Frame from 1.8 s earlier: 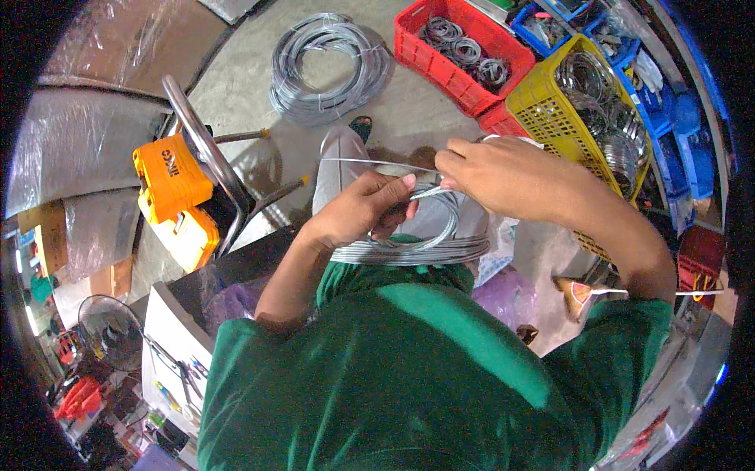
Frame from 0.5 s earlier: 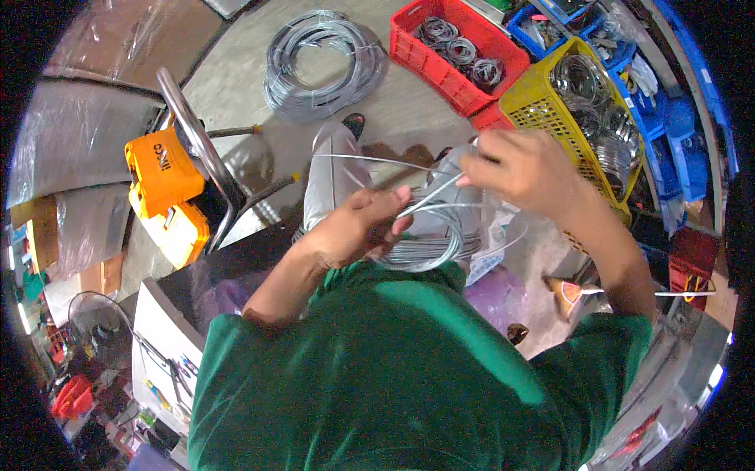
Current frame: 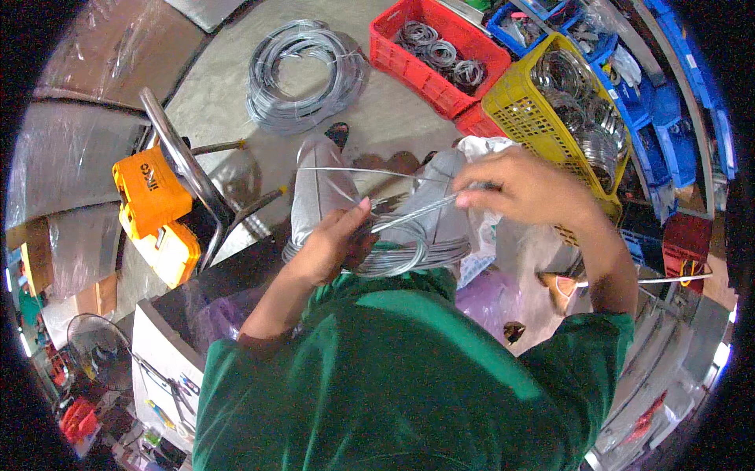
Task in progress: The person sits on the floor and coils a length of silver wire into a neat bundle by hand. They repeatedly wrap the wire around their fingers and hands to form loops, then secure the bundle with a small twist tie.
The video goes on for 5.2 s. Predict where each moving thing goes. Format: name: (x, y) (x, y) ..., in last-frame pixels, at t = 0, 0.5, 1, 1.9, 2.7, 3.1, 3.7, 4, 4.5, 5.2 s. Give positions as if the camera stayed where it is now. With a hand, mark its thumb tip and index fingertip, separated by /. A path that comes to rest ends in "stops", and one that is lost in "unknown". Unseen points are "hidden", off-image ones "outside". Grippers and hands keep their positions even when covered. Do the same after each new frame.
small silver wire coil: (392, 241) (353, 200) (356, 152) (389, 157) (389, 172) (387, 177) (392, 168) (387, 164) (390, 172) (364, 141)
left hand: (367, 202)/(362, 236) (280, 155)/(283, 214) (286, 127)/(306, 169) (369, 159)/(368, 176) (363, 201)/(382, 193) (358, 195)/(373, 187) (370, 176)/(378, 173) (371, 170)/(382, 170) (398, 187)/(402, 186) (335, 124)/(337, 150)
right hand: (469, 199)/(463, 186) (468, 97)/(453, 110) (410, 125)/(392, 132) (367, 165)/(363, 174) (393, 191)/(394, 175) (402, 198)/(398, 180) (413, 186)/(401, 181) (404, 182)/(397, 168) (393, 178)/(395, 170) (410, 154)/(414, 159)

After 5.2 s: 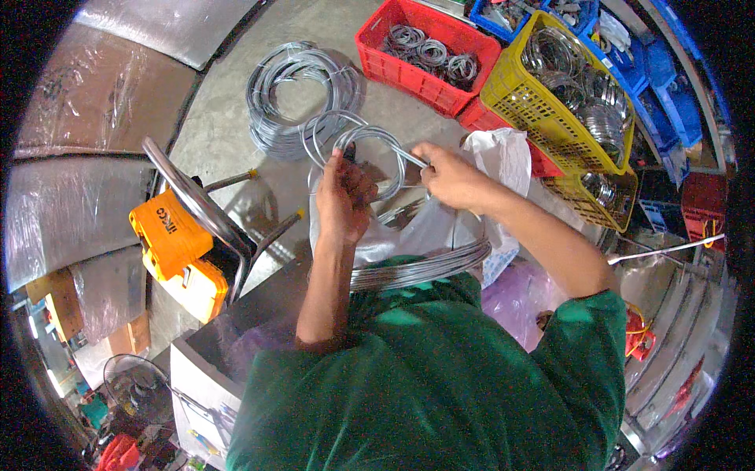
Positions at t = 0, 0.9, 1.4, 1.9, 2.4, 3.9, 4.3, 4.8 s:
small silver wire coil: (366, 162) (354, 191) (351, 171) (352, 173) (358, 172) (394, 208) (398, 230) (407, 253)
left hand: (334, 151)/(340, 176) (275, 192)/(304, 230) (285, 187)/(322, 212) (294, 196)/(326, 193) (305, 175)/(333, 180) (390, 209)/(389, 213) (383, 212)/(387, 233) (389, 236)/(391, 222)
right hand: (413, 167)/(418, 171) (482, 151)/(487, 146) (435, 149)/(425, 153) (426, 155)/(418, 158) (387, 201)/(370, 195) (380, 181)/(385, 193) (407, 201)/(403, 194) (421, 232)/(420, 223)

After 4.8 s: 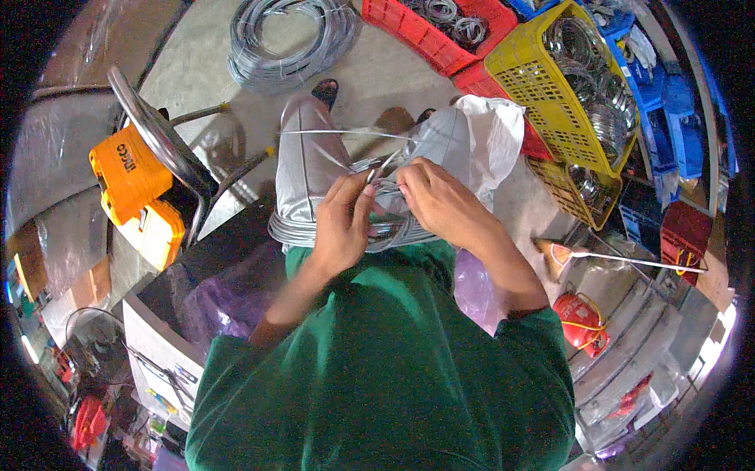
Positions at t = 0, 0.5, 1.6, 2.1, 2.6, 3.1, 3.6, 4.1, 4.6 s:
small silver wire coil: (387, 212) (386, 262) (382, 272) (375, 268) (371, 273) (371, 271) (371, 277) (375, 260) (408, 152)
left hand: (369, 190)/(373, 174) (364, 243)/(375, 215) (366, 250)/(376, 233) (352, 252)/(373, 231) (353, 248)/(375, 240) (356, 243)/(376, 237) (358, 250)/(376, 249) (350, 207)/(376, 203) (333, 187)/(328, 168)
right hand: (407, 190)/(406, 181) (409, 250)/(409, 238) (409, 265)/(407, 246) (398, 255)/(400, 244) (402, 252)/(393, 240) (403, 245)/(393, 236) (400, 252)/(390, 245) (398, 238)/(390, 217) (422, 126)/(413, 124)

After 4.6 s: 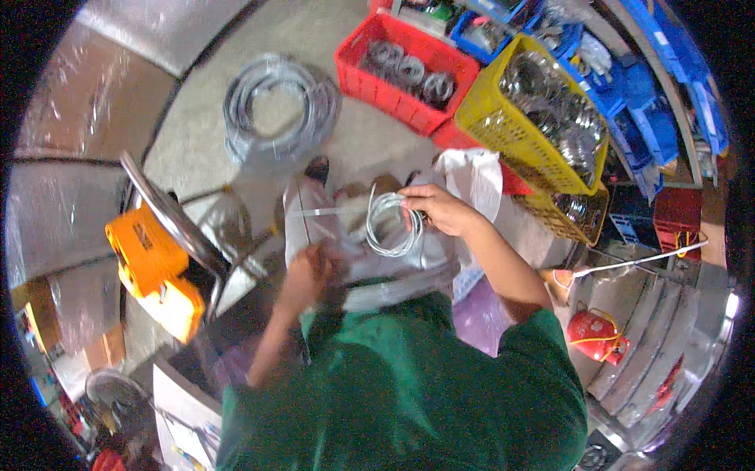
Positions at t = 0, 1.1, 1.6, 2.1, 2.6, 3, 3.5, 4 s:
length of silver wire: hidden hidden (381, 209) (252, 76) (342, 163) (345, 186) (341, 190) (298, 243)
left hand: (335, 262)/(328, 246) (356, 285)/(346, 279) (352, 224)/(339, 215) (178, 217)/(197, 224) (252, 223)/(247, 208) (287, 208)/(283, 203) (323, 208)/(320, 168) (195, 195)/(194, 164)
right hand: (402, 200)/(394, 198) (399, 230)/(403, 224) (421, 212)/(418, 204) outside (444, 50)/(430, 56) (396, 176)/(397, 167) (346, 196)/(347, 191) (332, 241)/(330, 241)

